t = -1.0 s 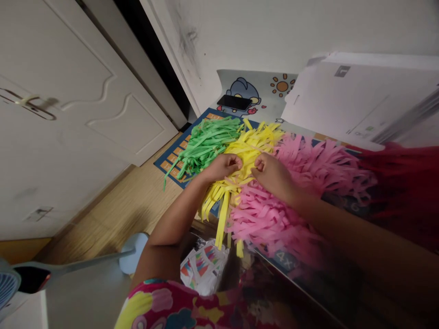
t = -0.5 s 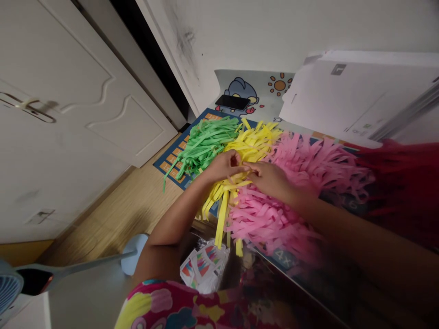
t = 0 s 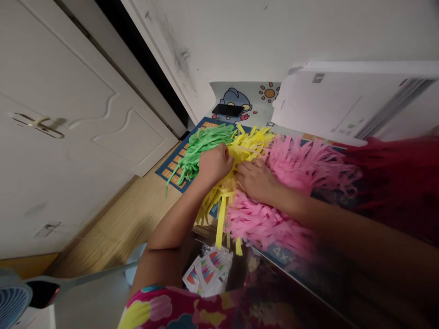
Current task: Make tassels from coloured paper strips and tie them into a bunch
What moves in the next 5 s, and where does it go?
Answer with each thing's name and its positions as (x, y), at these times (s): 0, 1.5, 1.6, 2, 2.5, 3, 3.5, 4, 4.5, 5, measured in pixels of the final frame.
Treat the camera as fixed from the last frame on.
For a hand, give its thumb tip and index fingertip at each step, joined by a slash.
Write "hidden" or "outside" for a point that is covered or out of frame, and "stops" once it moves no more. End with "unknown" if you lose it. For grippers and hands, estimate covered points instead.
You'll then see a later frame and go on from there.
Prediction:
yellow fringed paper sheet: (232, 166) hidden outside (419, 262) (421, 277) outside outside (422, 274) (416, 272) (416, 271)

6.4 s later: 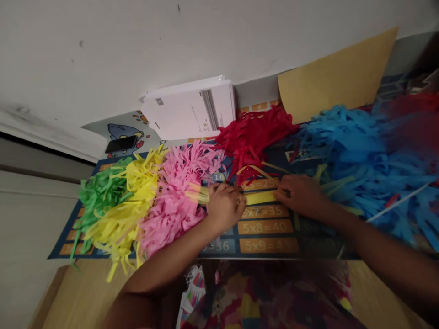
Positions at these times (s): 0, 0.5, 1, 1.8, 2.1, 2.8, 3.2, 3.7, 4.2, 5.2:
yellow fringed paper sheet: (260, 196) (260, 197) (255, 194) (258, 197) (259, 197) (257, 198) (257, 198) (255, 197) (254, 195) (284, 284)
left hand: (245, 197)/(241, 204) (247, 200)/(249, 198) (250, 199)/(248, 201) (243, 198)/(240, 200) (243, 196)/(239, 200) unknown
right hand: (276, 191)/(283, 196) (275, 195)/(275, 195) (264, 200)/(266, 198) (275, 198)/(276, 199) (277, 195)/(278, 198) (268, 195)/(270, 198) (268, 197)/(270, 200) (271, 193)/(273, 195) unknown

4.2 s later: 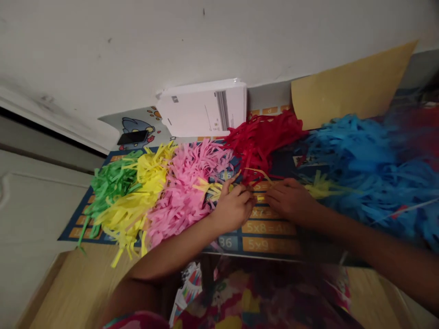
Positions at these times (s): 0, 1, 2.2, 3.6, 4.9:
yellow fringed paper sheet: (259, 196) (287, 278) (257, 247) (263, 245) (271, 243)
left hand: (255, 203)/(256, 201) (281, 249)/(287, 250) (263, 217)/(259, 225) (271, 213)/(267, 218) (286, 228)/(286, 225)

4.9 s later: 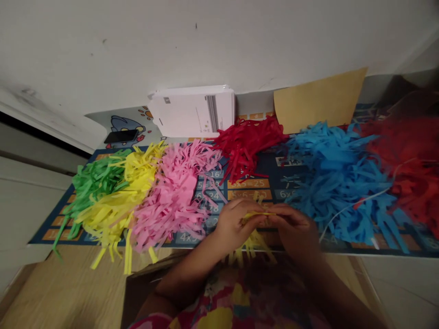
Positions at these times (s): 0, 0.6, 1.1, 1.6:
yellow fringed paper sheet: (252, 233) (260, 233) (260, 228) (253, 236)
thin white ribbon: (346, 209) (346, 209) (354, 198) hidden
right hand: (269, 216)/(268, 215) (270, 217)/(264, 214) (437, 146)/(437, 162) unknown

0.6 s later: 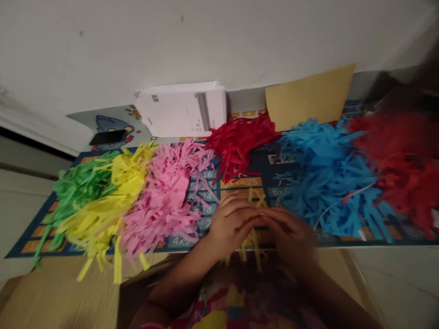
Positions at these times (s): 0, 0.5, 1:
thin white ribbon: (336, 204) (342, 193) hidden
right hand: (261, 216)/(255, 214) (414, 141)/(415, 155) unknown

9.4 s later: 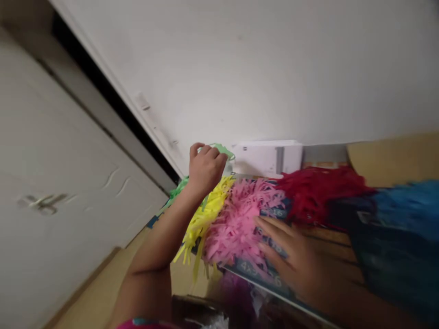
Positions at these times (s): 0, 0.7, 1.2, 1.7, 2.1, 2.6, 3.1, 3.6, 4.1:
green fringed paper sheet: (219, 152) (297, 199) (328, 248) (331, 253) (331, 252) (332, 252) (335, 251) (330, 243) (328, 243)
left hand: (226, 155)/(225, 162) (291, 216)/(307, 212) (354, 288)/(363, 287) (309, 249)/(312, 247) (309, 241)/(303, 242) (309, 242)/(305, 240) (326, 266)/(319, 256) (311, 245)/(312, 247) (310, 237)/(305, 242)
right hand: (259, 240)/(249, 216) (276, 213)/(271, 206) outside (359, 257)/(359, 268) (352, 252)/(357, 257) (354, 255)/(357, 257) (363, 267)/(356, 264) (353, 257)/(353, 260) (349, 243)/(353, 251)

